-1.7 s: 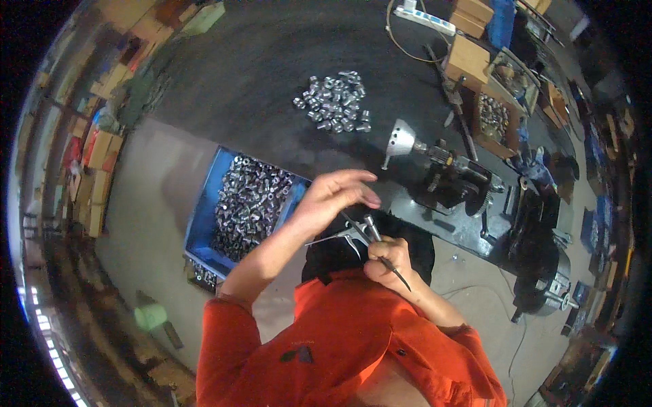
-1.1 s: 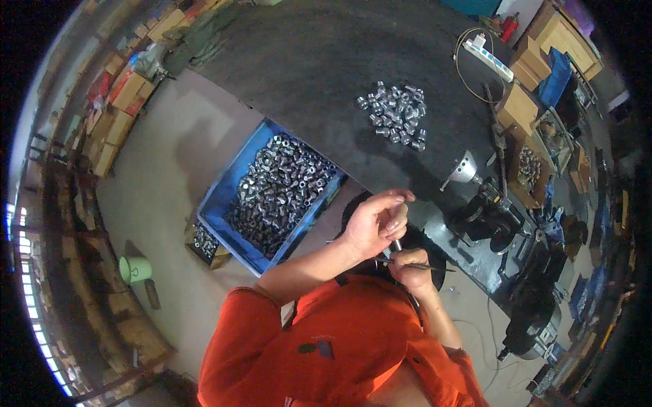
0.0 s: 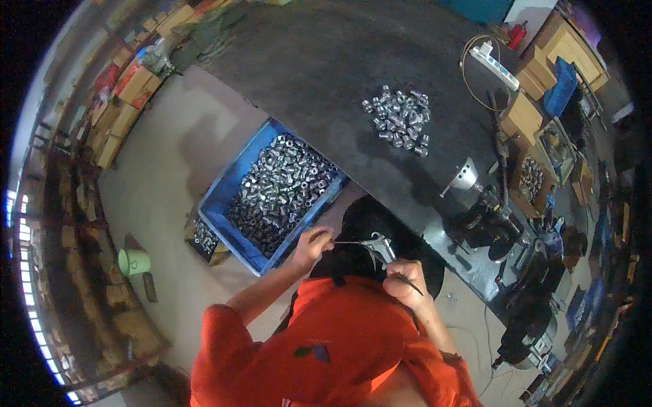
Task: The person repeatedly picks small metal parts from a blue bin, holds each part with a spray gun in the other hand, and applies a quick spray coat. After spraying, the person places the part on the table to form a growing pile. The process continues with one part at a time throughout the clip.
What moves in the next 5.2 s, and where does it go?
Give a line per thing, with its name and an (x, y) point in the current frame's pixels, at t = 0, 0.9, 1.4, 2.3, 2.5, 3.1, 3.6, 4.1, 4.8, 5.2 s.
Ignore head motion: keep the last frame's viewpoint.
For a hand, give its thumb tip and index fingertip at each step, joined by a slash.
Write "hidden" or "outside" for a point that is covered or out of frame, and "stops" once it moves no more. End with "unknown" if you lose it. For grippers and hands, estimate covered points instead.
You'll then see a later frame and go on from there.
thin metal file: (397, 273) (400, 278) (396, 278) (376, 285) (377, 287) (389, 285) (392, 284) (392, 264) (408, 282) (407, 276)
cylindrical metal plug gauge: (390, 252) (390, 255) (387, 255) (362, 259) (365, 262) (381, 260) (391, 262) (399, 274) (414, 261) (418, 259)
small metal fitting: hidden hidden hidden (349, 246) (355, 248) (345, 227) (346, 234) (345, 206) (394, 123) hidden
left hand: (329, 233)/(333, 234) (266, 222)/(269, 212) (268, 224)/(265, 219) (351, 238)/(350, 245) (360, 249)/(363, 243) (355, 237)/(355, 227) (346, 237)/(351, 226) (346, 210)/(349, 199) (393, 132)/(392, 120) (398, 111)/(400, 96)
right hand: (388, 280)/(395, 280) (390, 283)/(396, 283) (387, 286)/(395, 285) (367, 293)/(375, 289) (367, 295)/(374, 291) (384, 293)/(392, 293) (385, 296)/(400, 296) (385, 297)/(397, 297) (400, 286)/(410, 292) (403, 282)/(406, 287)

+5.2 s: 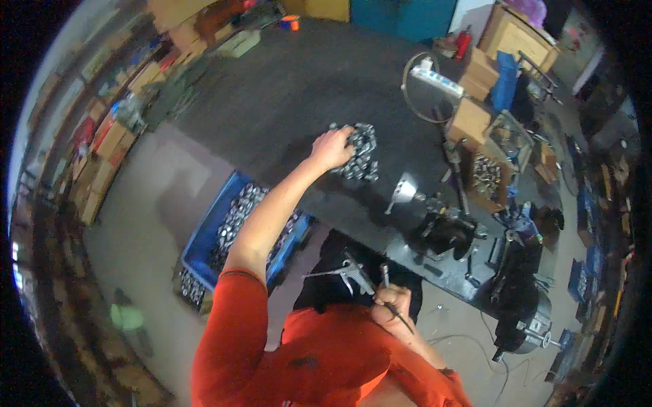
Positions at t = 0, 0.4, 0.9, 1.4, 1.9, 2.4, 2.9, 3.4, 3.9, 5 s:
thin metal file: (379, 293) (377, 295) (373, 296) (371, 298) (353, 304) (350, 308) (351, 303) (364, 303) (359, 291) (384, 301)
cylindrical metal plug gauge: (386, 276) (382, 275) (376, 276) (370, 278) (342, 281) (335, 288) (340, 283) (364, 286) (353, 280) (389, 281)
small metal fitting: hidden hidden hidden (242, 247) (322, 269) (327, 273) (331, 268) (318, 258) (328, 252) (400, 154)
left hand: (349, 146)/(350, 131) (246, 215)/(247, 207) (249, 258)/(246, 251) (249, 251)/(243, 252) (317, 257)/(328, 270) (327, 278)/(333, 273) (334, 276)/(337, 272) (317, 261)/(322, 249) (327, 257)/(330, 247) (368, 163)/(364, 152)
right hand: (376, 299)/(380, 303) (373, 295)/(379, 304) (371, 299)/(373, 303) (366, 304)/(371, 305) (346, 312)/(356, 310) (343, 316)/(350, 312) (347, 312)/(353, 310) (359, 313)/(373, 313) (351, 308)/(361, 306) (378, 304)/(385, 309)

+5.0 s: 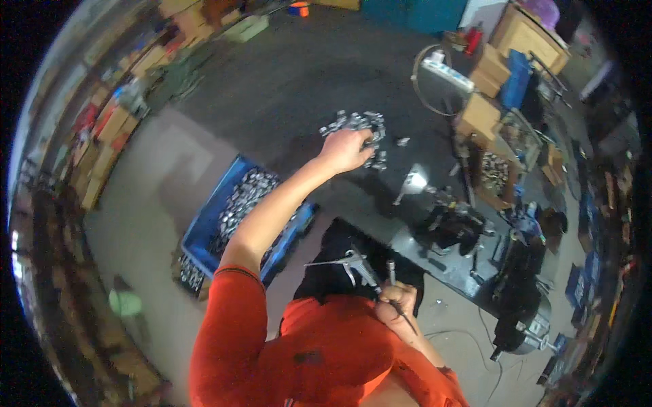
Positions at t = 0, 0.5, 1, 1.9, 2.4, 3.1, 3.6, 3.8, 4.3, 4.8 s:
thin metal file: (385, 293) (373, 290) (374, 291) (354, 294) (354, 293) (369, 289) (358, 282) (360, 282) (379, 290) (386, 293)
cylindrical metal plug gauge: (391, 273) (377, 271) (378, 271) (343, 271) (343, 269) (372, 274) (345, 256) (352, 265) (381, 275) (393, 274)
small metal fitting: hidden hidden hidden (324, 253) (336, 254) (316, 239) (329, 251) (329, 242) (350, 197) hidden
left hand: (372, 151)/(368, 140) (250, 246)/(246, 241) (260, 249)/(252, 245) (319, 243)/(329, 253) (334, 259)/(340, 248) (316, 244)/(320, 231) (331, 255)/(335, 242) (330, 247)/(332, 238) (359, 204)/(348, 195) (389, 156)/(387, 149)
right hand: (379, 297)/(386, 301) (372, 293)/(380, 301) (374, 292)/(380, 301) (347, 301)/(355, 300) (346, 302)/(355, 299) (366, 305)/(380, 303) (348, 285)/(360, 285) (351, 291)/(362, 290) (371, 301)/(382, 304) (380, 298)/(387, 302)

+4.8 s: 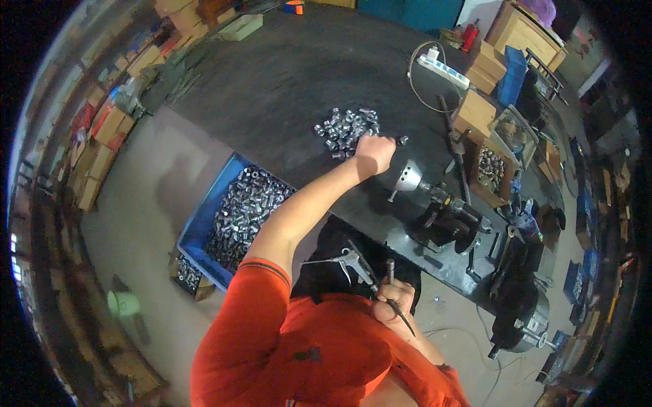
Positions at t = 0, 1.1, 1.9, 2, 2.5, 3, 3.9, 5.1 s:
thin metal file: (383, 291) (374, 288) (372, 291) (369, 290) (348, 289) (347, 294) (351, 291) (356, 289)
cylindrical metal plug gauge: (390, 272) (379, 266) (372, 268) (369, 267) (338, 267) (333, 271) (341, 267) (346, 267)
small metal fitting: hidden hidden (244, 237) (245, 229) (317, 254) (324, 257) (332, 252) (322, 248)
left hand: (387, 155)/(385, 148) (251, 242)/(250, 238) (250, 239)/(250, 234) (254, 231)/(258, 228) (310, 243)/(322, 252) (325, 252)/(331, 256) (321, 261)/(327, 247) (320, 252)/(326, 241)
right hand: (377, 296)/(384, 300) (371, 293)/(376, 295) (366, 288)/(372, 297) (362, 293)/(369, 297) (343, 297)/(352, 296) (340, 301)/(345, 297) (344, 298)/(353, 296) (347, 296)/(357, 296)

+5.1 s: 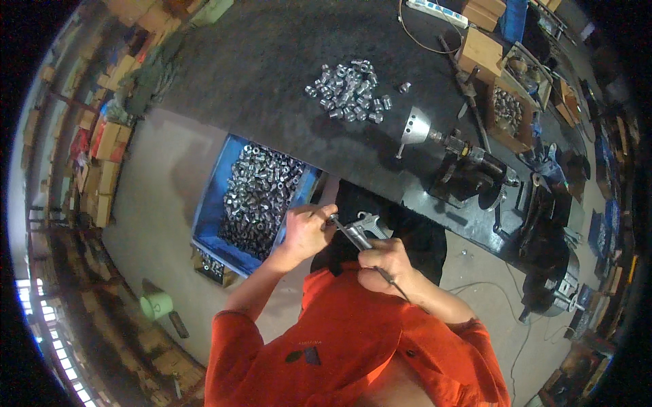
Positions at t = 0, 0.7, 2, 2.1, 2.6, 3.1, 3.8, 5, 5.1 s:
thin metal file: (373, 260) (388, 260) (391, 255) (390, 255) (393, 255) (385, 258) (373, 264) (381, 261) (382, 262)
cylindrical metal plug gauge: (359, 237) (390, 243) (394, 234) (390, 234) (395, 233) (380, 233) (357, 240) (385, 244) (386, 245)
small metal fitting: (330, 219) (325, 187) (385, 123) stops
small metal fitting: hidden hidden hidden hidden hidden (277, 195) (345, 229) (327, 212) (328, 213)
left hand: (331, 223)/(334, 210) (331, 193)/(327, 187) (254, 198)/(255, 190) (264, 209)/(265, 201) (277, 194)/(273, 192) (268, 194)/(275, 188) (346, 214)/(348, 224) (326, 216)/(330, 203) (327, 215)/(331, 204)
right hand: (364, 269)/(375, 268) (383, 276)/(397, 274) (389, 259)/(394, 266) (387, 259)/(392, 266) (389, 263)/(394, 266) (379, 266)/(388, 265) (366, 273)/(370, 269) (380, 278)/(395, 276) (380, 278)/(395, 275)

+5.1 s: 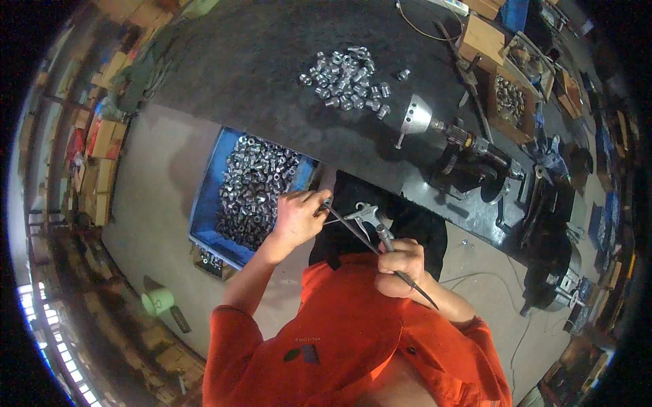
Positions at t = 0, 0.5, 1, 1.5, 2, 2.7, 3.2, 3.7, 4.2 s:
thin metal file: (381, 256) (377, 250) (390, 250) (394, 250) (385, 248) (383, 251) (376, 252) (368, 255) (369, 260)
cylindrical metal plug gauge: (385, 239) (367, 230) (394, 234) (397, 231) (386, 226) (378, 225) (366, 229) (352, 232) (352, 235)
small metal fitting: (325, 206) (339, 205) (364, 107) (404, 74) stops
small metal fitting: hidden hidden hidden hidden hidden (263, 197) (323, 211) (330, 217) (337, 222)
left hand: (324, 208)/(328, 196) (341, 207)/(342, 196) (371, 115)/(358, 106) (313, 116)/(306, 105) (266, 198)/(259, 197) (256, 196)/(263, 191) (316, 214)/(322, 201) (321, 203)/(339, 215) (342, 227)/(348, 217)
right hand: (380, 273)/(395, 270) (367, 259)/(378, 258) (382, 265)/(397, 266) (386, 262)/(397, 264) (383, 256)/(390, 260) (378, 256)/(385, 258) (369, 263)/(377, 260) (363, 266)/(370, 262) (361, 269)/(367, 264)

